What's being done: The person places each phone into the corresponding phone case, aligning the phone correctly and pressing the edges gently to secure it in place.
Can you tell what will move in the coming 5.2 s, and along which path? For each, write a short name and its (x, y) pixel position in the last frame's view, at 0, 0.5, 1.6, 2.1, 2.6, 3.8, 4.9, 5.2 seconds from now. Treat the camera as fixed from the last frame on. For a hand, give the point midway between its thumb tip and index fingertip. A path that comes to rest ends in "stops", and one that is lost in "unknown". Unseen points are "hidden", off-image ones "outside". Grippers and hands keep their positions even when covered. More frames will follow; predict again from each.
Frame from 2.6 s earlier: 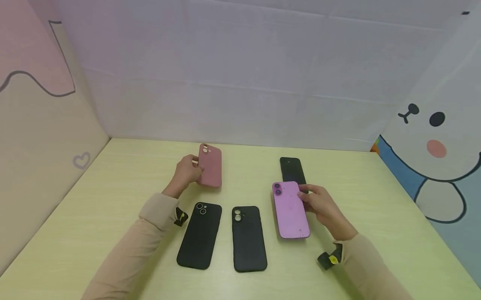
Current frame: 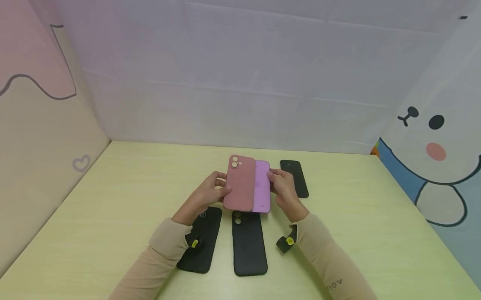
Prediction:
left hand: (229, 183) (230, 183) (233, 185) (235, 186) (234, 187) (237, 188) (235, 192) (235, 193)

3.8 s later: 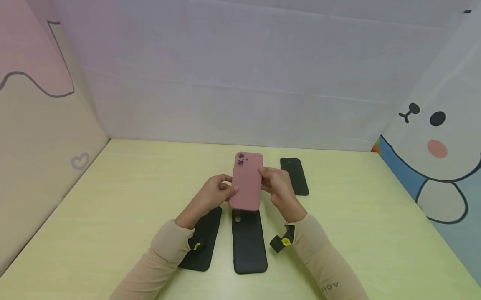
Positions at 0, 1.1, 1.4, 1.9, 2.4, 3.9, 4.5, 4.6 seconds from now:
dusty pink phone case: (246, 181) (247, 180) (247, 182) (247, 182) (245, 182) (243, 174) (243, 170) (243, 171)
left hand: (236, 185) (235, 190) (234, 190) (234, 190) (232, 189) (225, 181) stops
right hand: (258, 168) (263, 161) (262, 163) (265, 163) (263, 164) (266, 160) (270, 158) (270, 158)

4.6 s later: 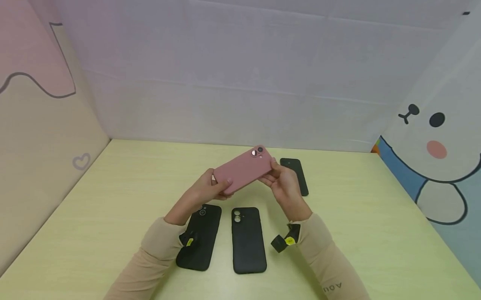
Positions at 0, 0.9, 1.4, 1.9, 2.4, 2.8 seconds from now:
dusty pink phone case: (243, 171) (240, 170) (239, 169) (239, 172) (234, 168) (231, 173)
left hand: (227, 179) (228, 179) (218, 167) (219, 168) (210, 163) (208, 165)
right hand: (269, 158) (265, 159) (263, 159) (260, 161) (258, 160) (255, 164)

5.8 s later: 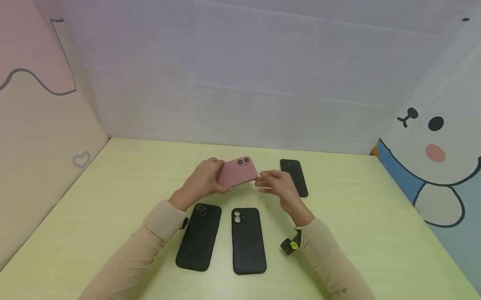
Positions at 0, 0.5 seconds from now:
right hand: (259, 174) (280, 173)

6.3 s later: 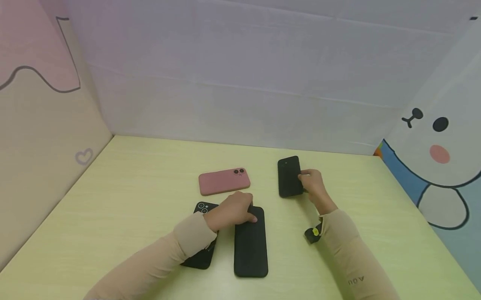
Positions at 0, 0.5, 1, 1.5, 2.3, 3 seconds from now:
black phone case: (250, 241) (250, 239) (248, 231) (245, 220) (243, 206) (245, 201)
black phone: (290, 177) (290, 178) (289, 178) (289, 178) (281, 184) (272, 191)
left hand: (253, 216) (249, 206) (243, 198) (237, 190) (233, 175) (233, 171)
right hand: (299, 174) (299, 175) (299, 176) (298, 177) (290, 182) (281, 188)

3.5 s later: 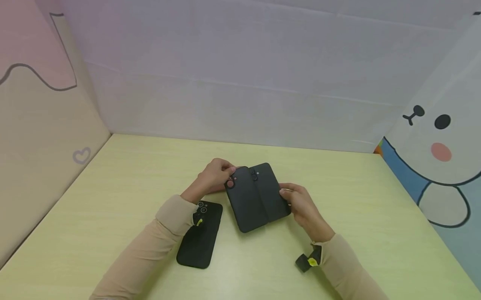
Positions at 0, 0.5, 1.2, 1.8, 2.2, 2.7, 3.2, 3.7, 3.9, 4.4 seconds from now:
black phone case: (246, 199) (247, 200) (249, 200) (253, 198) (253, 198) (256, 199) (256, 200) (257, 201) (258, 199) (259, 193)
left hand: (234, 169) (234, 170) (235, 172) (236, 173) (238, 174) (239, 174) (239, 174) (242, 174) (242, 172) (244, 177)
right hand: (278, 188) (275, 189) (272, 192) (269, 191) (267, 192) (266, 193) (265, 192) (264, 192) (266, 192) (269, 187)

